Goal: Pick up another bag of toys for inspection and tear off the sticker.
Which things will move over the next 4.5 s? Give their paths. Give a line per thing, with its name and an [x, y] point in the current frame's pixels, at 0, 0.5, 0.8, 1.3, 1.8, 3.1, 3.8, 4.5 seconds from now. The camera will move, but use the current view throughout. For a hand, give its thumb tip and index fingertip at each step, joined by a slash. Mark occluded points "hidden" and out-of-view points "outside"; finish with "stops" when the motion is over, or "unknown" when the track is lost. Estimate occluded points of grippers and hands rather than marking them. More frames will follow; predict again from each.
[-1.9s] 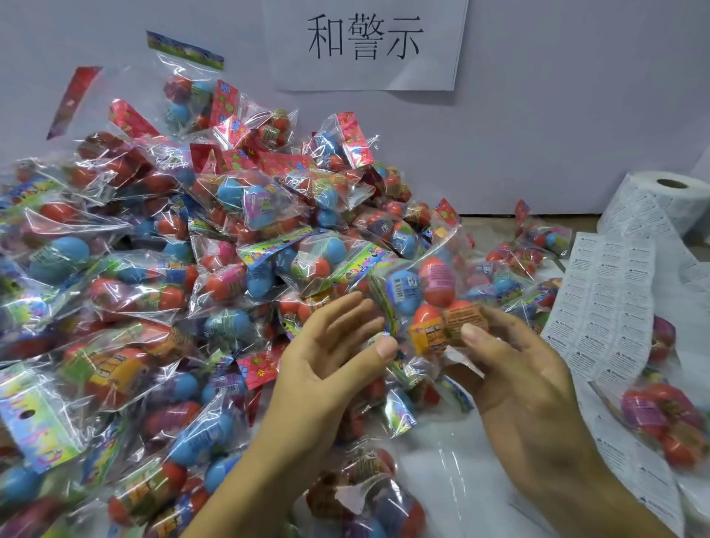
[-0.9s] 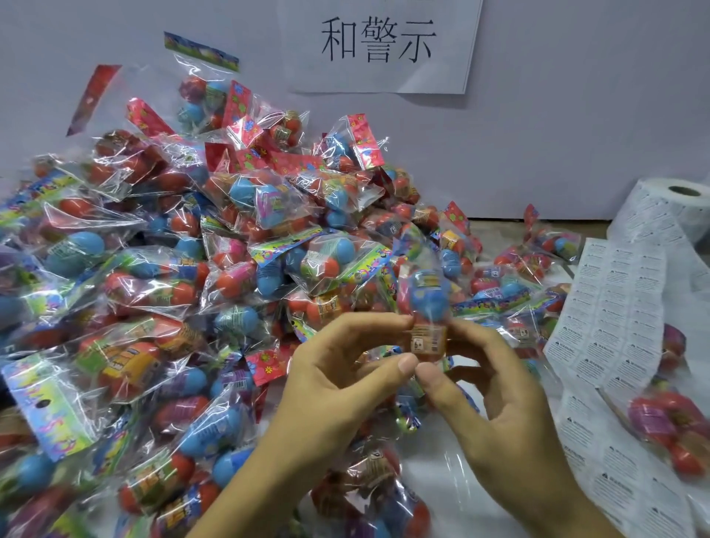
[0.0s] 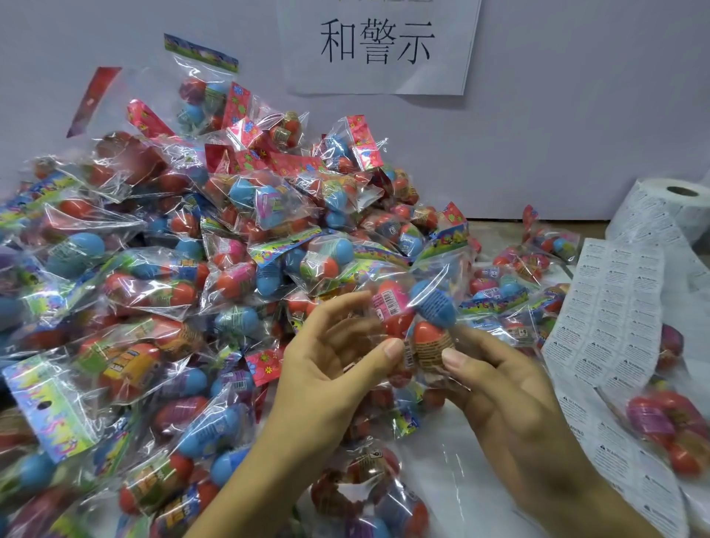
clear bag of toy eggs with one blue egg: [416, 313] [390, 309] [424, 320] [427, 393] [408, 420] [410, 425] [422, 443] [391, 356]
left hand: [402, 348]/[373, 293] [401, 353]/[368, 293] [391, 327]/[393, 326] [398, 340]/[407, 340] [414, 354]/[409, 361] [425, 358]/[421, 359] [400, 374]/[398, 381] [356, 314]/[366, 309]
right hand: [445, 356]/[419, 325] [433, 360]/[417, 345] [490, 331]/[470, 313] [481, 342]/[436, 334] [414, 372]/[417, 365] [429, 361]/[416, 370] [449, 384]/[436, 397] [480, 338]/[450, 354]

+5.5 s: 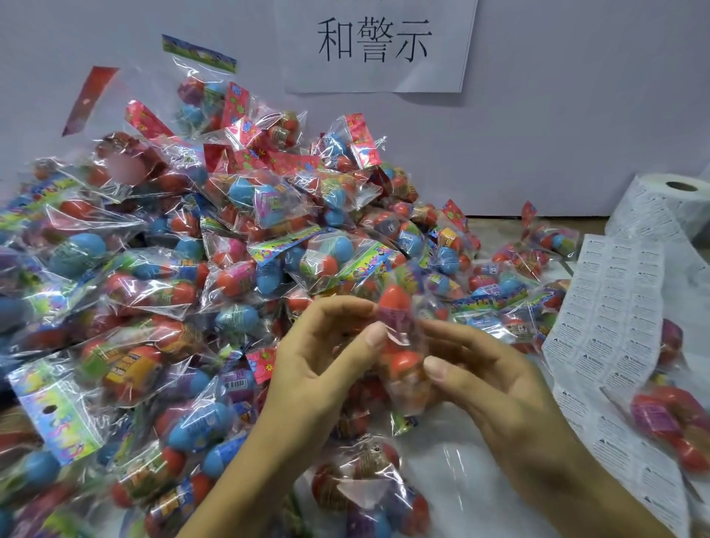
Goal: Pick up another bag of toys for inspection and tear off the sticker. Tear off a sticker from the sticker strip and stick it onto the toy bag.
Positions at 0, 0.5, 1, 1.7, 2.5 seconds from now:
clear bag of toy eggs with one blue egg: [402, 338] [356, 338] [374, 378] stops
long white strip of warning stickers: [603, 326] [603, 326] [598, 387] [589, 375] [551, 332]
left hand: [384, 336]/[378, 317] [353, 314]/[336, 312] [479, 411]/[473, 381] [482, 459]/[499, 401] [472, 394]/[472, 376]
right hand: [427, 369]/[412, 323] [424, 355]/[424, 329] [584, 262]/[586, 247] [520, 388]/[497, 362] [506, 364]/[516, 361]

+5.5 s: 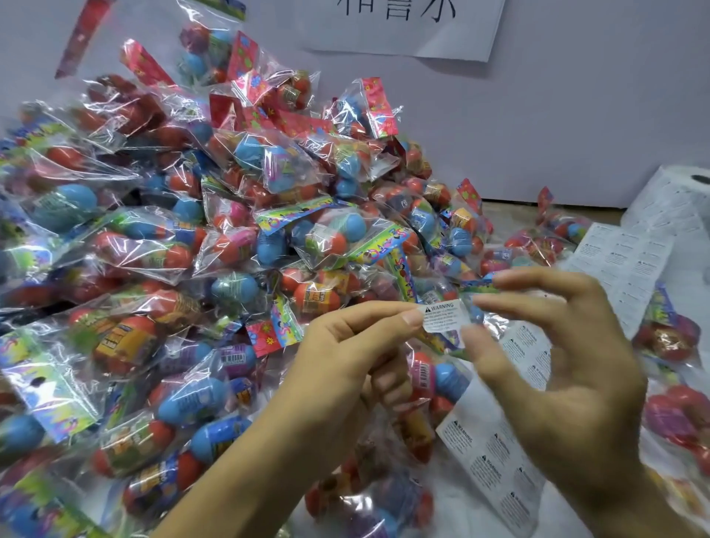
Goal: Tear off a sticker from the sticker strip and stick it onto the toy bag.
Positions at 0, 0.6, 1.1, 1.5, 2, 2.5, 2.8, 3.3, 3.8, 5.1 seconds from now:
clear bag of toy eggs with one blue egg: [429, 386] [429, 386] [429, 368] [383, 299] [412, 306] [407, 299] [411, 302] [409, 302] [406, 298] [424, 307]
small white warning sticker: [445, 316] [470, 319] [479, 305] [487, 305] [463, 332] [446, 337] [443, 340] [440, 340] [434, 338] [452, 347]
left hand: [428, 332]/[435, 332] [422, 319]/[422, 336] [442, 398]/[417, 412] [367, 275]/[371, 301] [421, 328]/[398, 278] [412, 316]/[413, 280] [430, 324]/[424, 290] [430, 331]/[418, 291] [421, 328]/[406, 282] [435, 348]/[389, 276]
right hand: [462, 317]/[471, 294] [470, 339]/[484, 347] [491, 333]/[482, 331] [498, 327]/[488, 327] [491, 352]/[467, 356] [477, 357]/[449, 355] [453, 360]/[454, 364] [460, 363]/[457, 372] [454, 337]/[477, 356] [458, 353]/[449, 365]

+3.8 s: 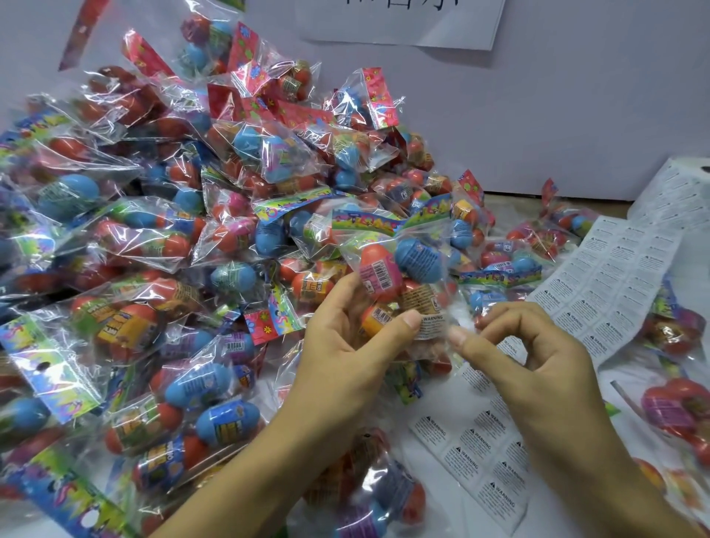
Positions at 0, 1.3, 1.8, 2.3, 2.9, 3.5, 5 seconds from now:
clear bag of toy eggs with one blue egg: [399, 286] [417, 295] [412, 299] [417, 304] [416, 304] [412, 303] hidden
small white warning sticker: [428, 326] [446, 335] [438, 339] [433, 343] [440, 338] [430, 339] hidden
left hand: [415, 316]/[402, 271] [428, 335]/[385, 266] [423, 345]/[378, 271] [440, 356]/[391, 268] [428, 338]/[384, 271] [416, 313]/[378, 273] unknown
right hand: [446, 324]/[471, 344] [450, 339]/[443, 353] [446, 351]/[432, 361] [441, 336]/[438, 358] [459, 348]/[439, 355] [449, 364]/[434, 373] unknown

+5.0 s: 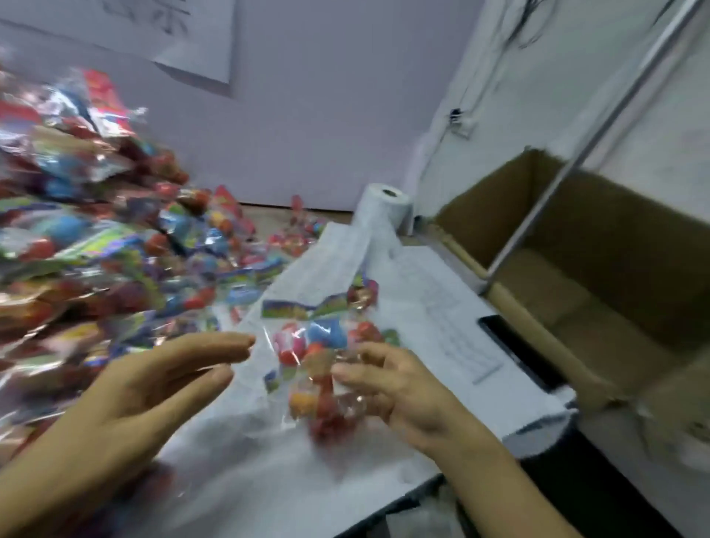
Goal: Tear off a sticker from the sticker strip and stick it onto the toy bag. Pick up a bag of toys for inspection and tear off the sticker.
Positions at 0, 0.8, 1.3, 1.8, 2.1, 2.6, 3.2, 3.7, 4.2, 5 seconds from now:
clear bag of red toy eggs: hidden hidden [48, 359] [48, 359] [54, 358] [46, 330] [109, 313] [70, 322] [98, 327] [110, 296]

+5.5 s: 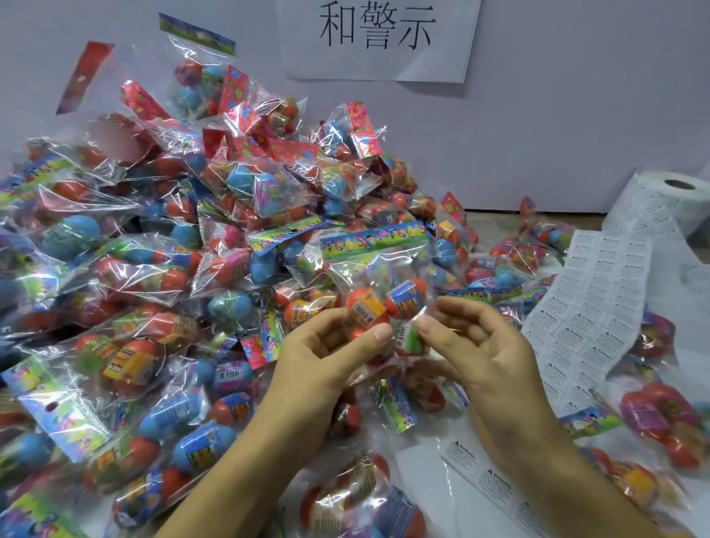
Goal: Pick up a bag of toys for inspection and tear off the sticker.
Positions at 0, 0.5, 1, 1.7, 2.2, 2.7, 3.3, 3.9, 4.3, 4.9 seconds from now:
clear bag of red toy eggs: [386, 305] [415, 302] [424, 304] [419, 304] [396, 291] [437, 308] [413, 325] [408, 323] [391, 301] [412, 372]
left hand: [391, 331]/[383, 315] [397, 345]/[400, 309] [400, 339]/[372, 295] [406, 344]/[400, 316] [399, 340]/[384, 314] [388, 327]/[377, 300] [391, 327]/[385, 307] [385, 333]/[384, 309] [356, 303]/[370, 297] [397, 350]/[398, 336]
right hand: [413, 326]/[432, 299] [427, 320]/[420, 291] [427, 326]/[424, 301] [434, 317]/[422, 302] [425, 315]/[431, 293] [431, 325]/[422, 295] [417, 328]/[404, 318] [427, 327]/[413, 311] [414, 332]/[403, 329] [426, 346]/[422, 299]

